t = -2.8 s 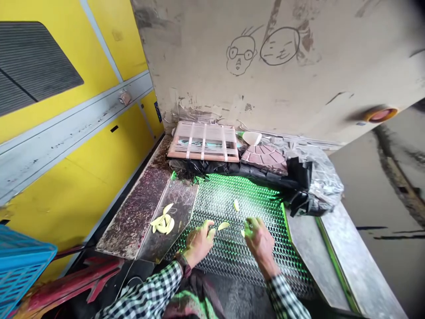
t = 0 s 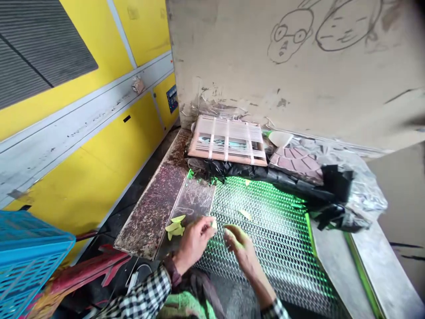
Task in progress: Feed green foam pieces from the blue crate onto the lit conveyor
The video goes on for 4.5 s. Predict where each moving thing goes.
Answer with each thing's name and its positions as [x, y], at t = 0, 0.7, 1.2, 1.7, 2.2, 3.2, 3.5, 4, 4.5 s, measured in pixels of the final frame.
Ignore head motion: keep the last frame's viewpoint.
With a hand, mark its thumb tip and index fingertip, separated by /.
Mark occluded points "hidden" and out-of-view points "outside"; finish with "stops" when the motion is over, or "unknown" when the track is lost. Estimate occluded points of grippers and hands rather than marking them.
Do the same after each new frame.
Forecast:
green foam piece: [214, 225] [246, 234] [246, 234] [246, 234] hidden hidden hidden hidden hidden
green foam piece: hidden [282, 252] [272, 194] [272, 194] [272, 194] hidden hidden hidden hidden
green foam piece: hidden hidden hidden [203, 216] [255, 218] hidden hidden hidden hidden
green foam piece: hidden hidden hidden hidden [227, 235] [245, 202] [245, 202] [245, 202] hidden
green foam piece: hidden hidden hidden hidden [238, 244] [275, 216] [275, 216] [275, 216] hidden
green foam piece: hidden hidden hidden hidden [180, 232] [181, 228] [201, 231] [231, 236] [248, 228]
green foam piece: hidden hidden hidden hidden [188, 233] [183, 232] [181, 232] [273, 238] [282, 223]
left hand: [213, 226]/[215, 220] [228, 239]/[234, 231] [176, 237]/[183, 228] [170, 224]/[176, 218] [221, 237]/[225, 234] [189, 238]/[194, 230] [171, 237]/[178, 231] [235, 240]/[235, 243] [176, 248]/[177, 243]
right hand: [230, 230]/[227, 230] [286, 257]/[282, 250] [195, 229]/[188, 213] [210, 220]/[210, 223] [242, 241]/[237, 238] [226, 223]/[223, 226] [188, 238]/[186, 235] [271, 234]/[267, 237] [260, 239]/[253, 236]

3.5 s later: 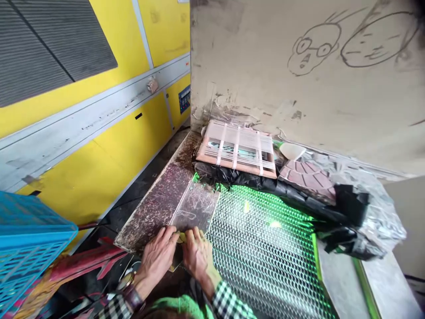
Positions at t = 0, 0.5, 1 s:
green foam piece: [202, 238] [231, 247] [250, 240]
green foam piece: [181, 237] [275, 254] [287, 240]
left hand: [170, 240]/[178, 235] [236, 252]/[235, 254] [175, 254]/[177, 248]
right hand: [188, 243]/[186, 240] [274, 251]/[269, 252] [262, 254]/[255, 250]

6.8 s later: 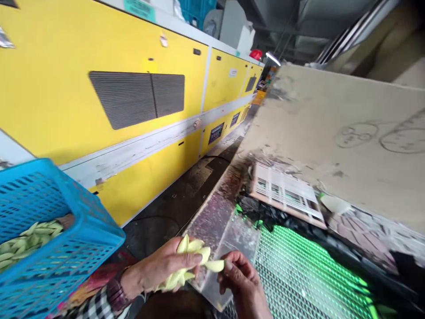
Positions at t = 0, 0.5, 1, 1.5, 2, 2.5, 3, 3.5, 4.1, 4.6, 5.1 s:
handful of green foam pieces: [183, 263] [309, 311] [301, 300] [284, 285] [303, 300] [304, 306] [299, 303] [305, 315] outside [309, 314] [300, 309]
green foam piece: [214, 265] [312, 288] [313, 259] [313, 259] hidden hidden hidden hidden hidden hidden hidden
green foam piece: hidden hidden [330, 302] [333, 301] [346, 289] [346, 289] hidden hidden hidden hidden hidden
green foam piece: hidden hidden hidden [299, 290] [312, 269] [312, 269] hidden hidden hidden hidden hidden
green foam piece: hidden hidden hidden hidden hidden [320, 296] [322, 300] [325, 276] [325, 276] hidden hidden
green foam piece: hidden hidden hidden hidden hidden hidden hidden [314, 309] [320, 292] stops
green foam piece: hidden hidden hidden hidden hidden hidden hidden hidden [322, 309] [327, 287] [327, 287]
left hand: [204, 258]/[198, 267] [332, 312]/[314, 316] [320, 299]/[308, 304] [298, 292]/[295, 296] [315, 309]/[311, 309] [322, 301]/[310, 307] [313, 304]/[306, 315] [315, 298]/[314, 311] [327, 314]/outside [321, 310]/[312, 308] [315, 299]/[303, 303]
right hand: [229, 259]/[225, 265] [321, 299]/[311, 291] [333, 303]/[325, 310] [336, 312]/[332, 315] [327, 304]/[317, 306] [318, 294]/[311, 306] [323, 298]/[316, 301] [321, 314]/outside [325, 309]/outside [321, 310]/outside [320, 307]/outside

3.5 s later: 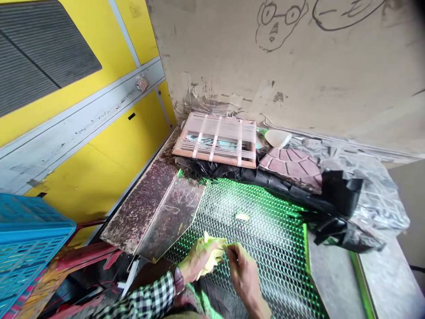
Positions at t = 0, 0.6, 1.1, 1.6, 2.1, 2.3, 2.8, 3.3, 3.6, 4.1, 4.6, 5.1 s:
handful of green foam pieces: [212, 254] [215, 257] [216, 252] [209, 250] [211, 254] [209, 255] [210, 251] [203, 242] [213, 250] [211, 254] [206, 239] [214, 253]
green foam piece: [224, 246] [240, 229] [240, 229] [240, 229] hidden hidden hidden hidden hidden hidden hidden hidden
green foam piece: hidden [226, 246] [241, 225] [241, 225] [241, 225] hidden hidden hidden hidden hidden hidden hidden
green foam piece: hidden hidden hidden [229, 245] [240, 222] [240, 222] [240, 222] hidden hidden hidden hidden hidden
green foam piece: hidden hidden hidden hidden [218, 258] [218, 259] [242, 207] [242, 207] [242, 207] hidden hidden hidden
green foam piece: hidden hidden hidden hidden hidden hidden hidden [238, 239] [241, 221] [241, 221] hidden hidden
green foam piece: hidden hidden hidden hidden hidden hidden hidden [216, 240] [220, 222] [220, 222] [220, 222] hidden
green foam piece: hidden hidden hidden hidden hidden hidden hidden hidden hidden [219, 246] [237, 246] [252, 229]
green foam piece: hidden hidden hidden hidden hidden hidden hidden hidden hidden hidden [217, 242] [223, 226]
left hand: [223, 238]/[227, 248] [231, 249]/[228, 255] [226, 247]/[224, 246] [223, 239]/[219, 243] [225, 245]/[220, 245] [225, 245]/[218, 247] [224, 249]/[217, 251] [211, 241]/[210, 237] [218, 260]/[219, 254] [222, 256]/[218, 255] [215, 242]/[214, 246] [220, 258]/[222, 237]
right hand: [227, 249]/[227, 256] [236, 244]/[234, 252] [227, 247]/[227, 257] [234, 243]/[235, 253] [225, 245]/[224, 252] [228, 242]/[227, 251] [235, 244]/[234, 246] [243, 242]/[242, 242] [219, 246]/[221, 251] [226, 238]/[228, 246] [241, 238]/[241, 246] [221, 247]/[221, 252]

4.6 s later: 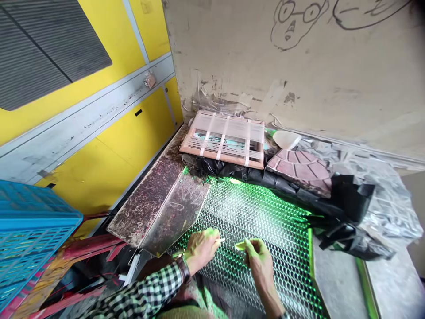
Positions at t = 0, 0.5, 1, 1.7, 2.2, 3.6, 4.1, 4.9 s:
handful of green foam pieces: [209, 237] [217, 251] [217, 249] [212, 239] [211, 241] [212, 246] [208, 246] [209, 249]
green foam piece: [240, 245] [256, 230] [256, 230] hidden hidden hidden hidden hidden
green foam piece: [220, 240] [227, 225] [227, 225] [227, 225] hidden hidden hidden hidden
green foam piece: hidden hidden hidden hidden [213, 245] [246, 189] hidden hidden
left hand: [218, 240]/[217, 244] [223, 257]/[225, 236] [224, 259]/[226, 229] [216, 222]/[215, 225] [215, 221]/[210, 228] [226, 243]/[225, 231] [220, 240]/[221, 234] [225, 243]/[221, 245]
right hand: [244, 237]/[244, 246] [225, 245]/[224, 250] [218, 244]/[222, 253] [215, 253]/[214, 256] [216, 249]/[215, 255] [229, 236]/[230, 243] [223, 253]/[221, 256] [231, 239]/[230, 244]

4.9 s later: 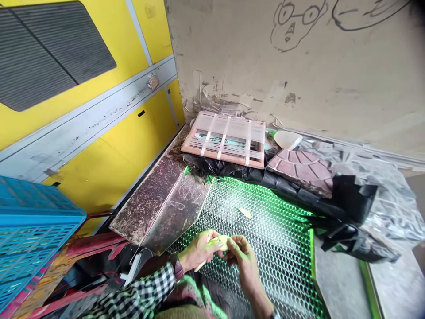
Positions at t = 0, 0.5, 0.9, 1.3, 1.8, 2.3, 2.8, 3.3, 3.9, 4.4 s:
handful of green foam pieces: [210, 247] [213, 245] [214, 240] [215, 237] [214, 246] [210, 244] [197, 250] [201, 243] [216, 236] [223, 239]
green foam piece: [222, 241] [244, 229] [244, 229] [244, 229] hidden hidden hidden hidden hidden hidden
green foam piece: hidden [224, 247] [226, 248] [247, 242] [256, 230] [256, 230] [256, 230] hidden hidden hidden
green foam piece: hidden hidden hidden hidden [227, 246] [235, 222] [235, 222] [235, 222] hidden hidden
green foam piece: hidden hidden hidden hidden hidden [224, 244] [243, 223] [260, 204] hidden hidden
green foam piece: hidden hidden hidden hidden hidden hidden hidden hidden [231, 237] [242, 240]
left hand: [226, 242]/[222, 244] [225, 239]/[220, 247] [228, 239]/[223, 246] [224, 240]/[224, 240] [221, 253]/[228, 248] [221, 245]/[224, 240] [209, 231]/[211, 232] [205, 224]/[207, 219] [225, 231]/[223, 235] [233, 240]/[229, 246]
right hand: [232, 238]/[231, 243] [232, 245]/[229, 248] [232, 245]/[232, 249] [251, 248]/[251, 249] [239, 253]/[235, 247] [231, 245]/[229, 250] [242, 205]/[241, 206] [226, 235]/[224, 239] [234, 241]/[234, 247] [244, 243]/[243, 244]

